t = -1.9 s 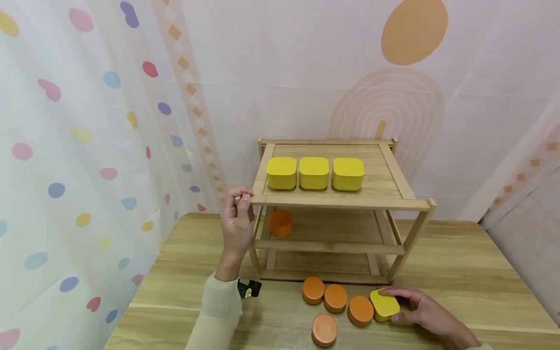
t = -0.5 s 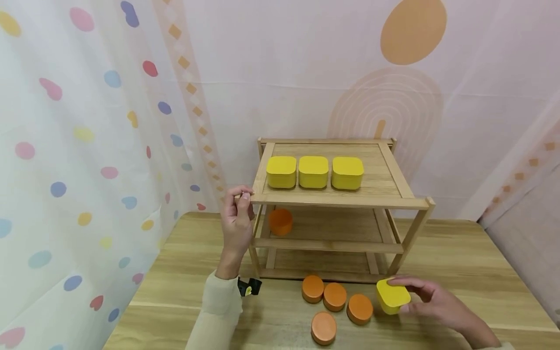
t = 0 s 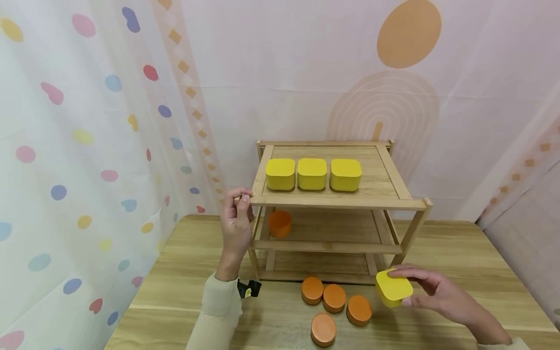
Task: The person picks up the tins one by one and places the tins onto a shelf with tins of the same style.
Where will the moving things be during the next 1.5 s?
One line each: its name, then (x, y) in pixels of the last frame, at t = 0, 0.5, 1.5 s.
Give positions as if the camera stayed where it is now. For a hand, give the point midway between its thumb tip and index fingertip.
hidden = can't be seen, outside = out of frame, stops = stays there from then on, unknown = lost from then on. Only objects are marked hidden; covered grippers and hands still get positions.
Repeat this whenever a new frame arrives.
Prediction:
yellow square tin: (394, 288) (397, 279) (403, 245)
right hand: (384, 284) (386, 276) (396, 245)

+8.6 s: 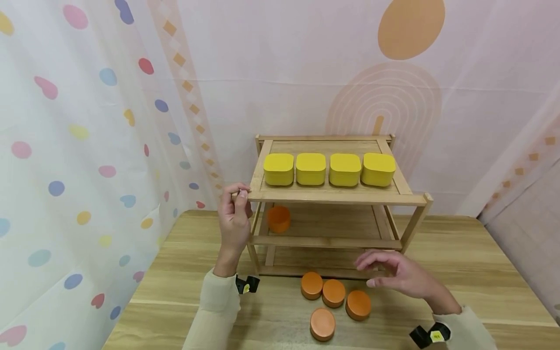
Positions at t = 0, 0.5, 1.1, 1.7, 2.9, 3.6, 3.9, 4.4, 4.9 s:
orange round tin: (358, 304) (358, 304) (358, 304) (358, 306) (358, 304) (359, 302) (358, 303) (359, 302) (365, 289)
right hand: (351, 275) (350, 285) (347, 293) (347, 301) (347, 301) (347, 299) (345, 299) (346, 298) (353, 285)

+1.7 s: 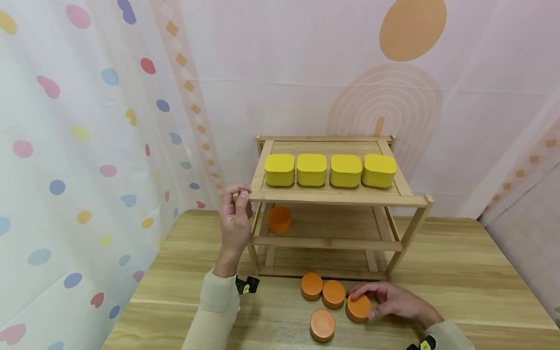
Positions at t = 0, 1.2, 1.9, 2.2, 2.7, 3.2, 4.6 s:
orange round tin: (358, 307) (358, 305) (359, 303) (358, 304) (359, 303) (365, 290) (359, 269)
right hand: (347, 302) (347, 302) (347, 300) (345, 300) (346, 299) (353, 286) (347, 267)

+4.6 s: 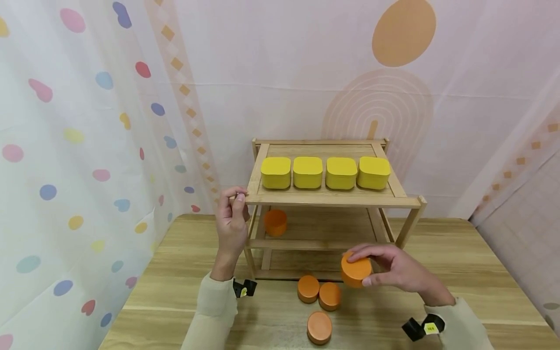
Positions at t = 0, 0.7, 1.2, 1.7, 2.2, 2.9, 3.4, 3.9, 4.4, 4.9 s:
orange round tin: (356, 269) (330, 249) (312, 237) (299, 229) stops
right hand: (343, 269) (320, 257) (301, 245) (286, 238) (283, 234) (285, 234) (286, 234) (286, 233) (290, 231) (301, 243)

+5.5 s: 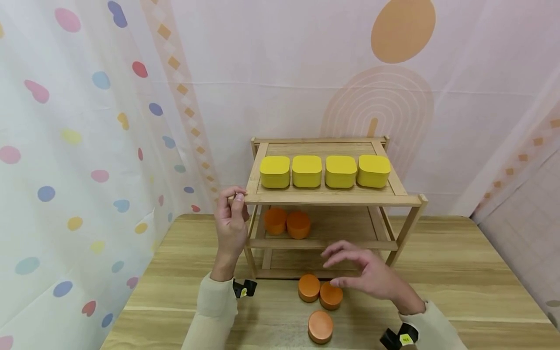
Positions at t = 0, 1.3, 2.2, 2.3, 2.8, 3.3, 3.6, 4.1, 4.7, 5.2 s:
right hand: (316, 274) (322, 324) (317, 330) (316, 331) (309, 334) (307, 334) (309, 337) (308, 337) stops

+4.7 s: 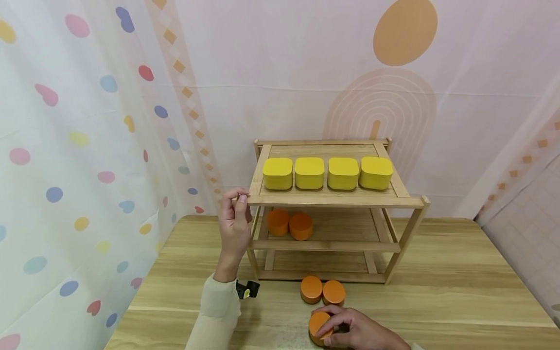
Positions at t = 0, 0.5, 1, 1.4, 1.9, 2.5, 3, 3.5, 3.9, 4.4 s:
orange round tin: (320, 328) (321, 327) (321, 327) (320, 324) (319, 316) (322, 301) (326, 286) (328, 271) (327, 263) (327, 249)
right hand: (311, 335) (311, 334) (310, 335) (308, 332) (307, 324) (310, 308) (314, 296) (317, 282) (317, 274) (315, 258)

